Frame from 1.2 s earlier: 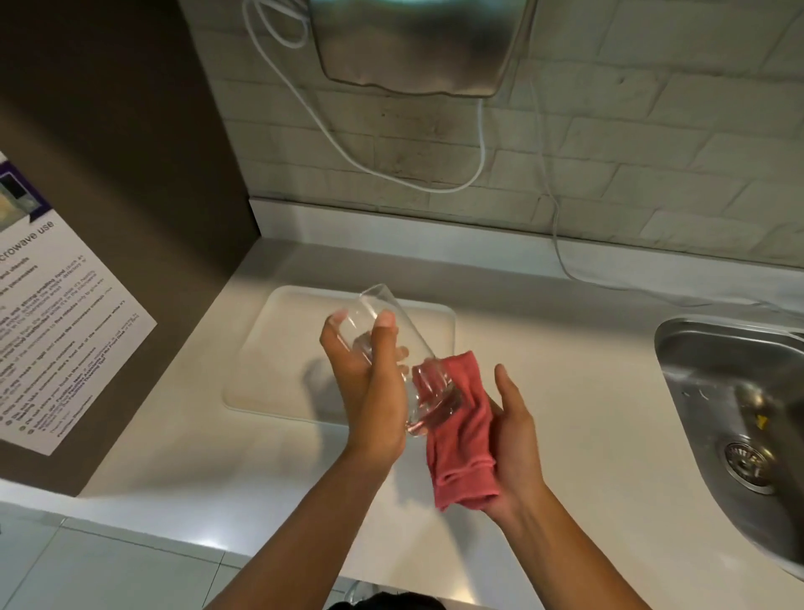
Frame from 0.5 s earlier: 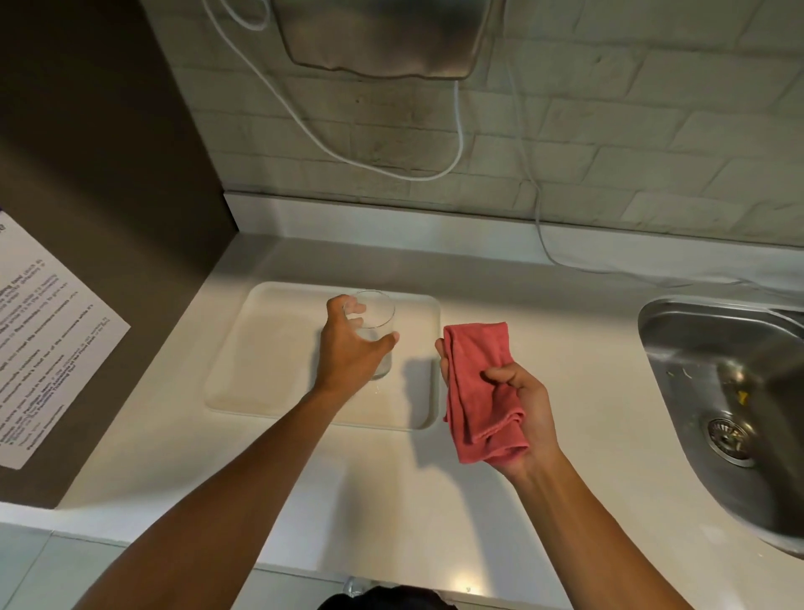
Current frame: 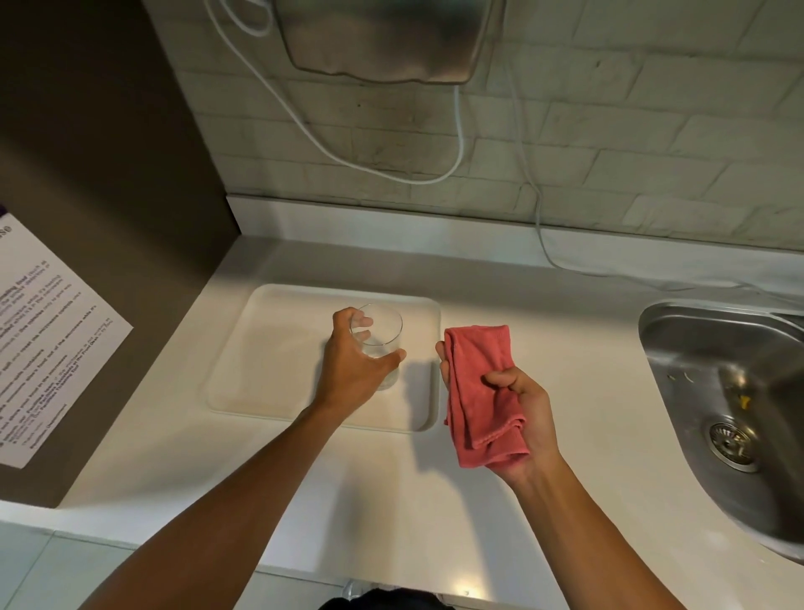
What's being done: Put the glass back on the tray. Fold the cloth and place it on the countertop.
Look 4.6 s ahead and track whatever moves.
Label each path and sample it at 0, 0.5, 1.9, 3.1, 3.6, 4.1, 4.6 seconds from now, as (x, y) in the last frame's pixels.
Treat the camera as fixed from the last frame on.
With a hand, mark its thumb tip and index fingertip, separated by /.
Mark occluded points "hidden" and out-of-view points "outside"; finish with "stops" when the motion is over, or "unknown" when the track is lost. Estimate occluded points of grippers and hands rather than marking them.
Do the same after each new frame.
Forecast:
red cloth: (484, 396) (494, 393) (469, 410) (476, 386) (467, 407) (467, 407) hidden
left hand: (406, 355)/(366, 316) (464, 326)/(450, 288) (460, 367)/(465, 363) (483, 397)/(467, 348) (510, 298)/(484, 258) (251, 36)/outside unknown
right hand: (479, 377)/(446, 349) (491, 374)/(469, 356) (496, 370)/(494, 373) (471, 392)/(479, 361) (494, 312)/(506, 268) outside unknown

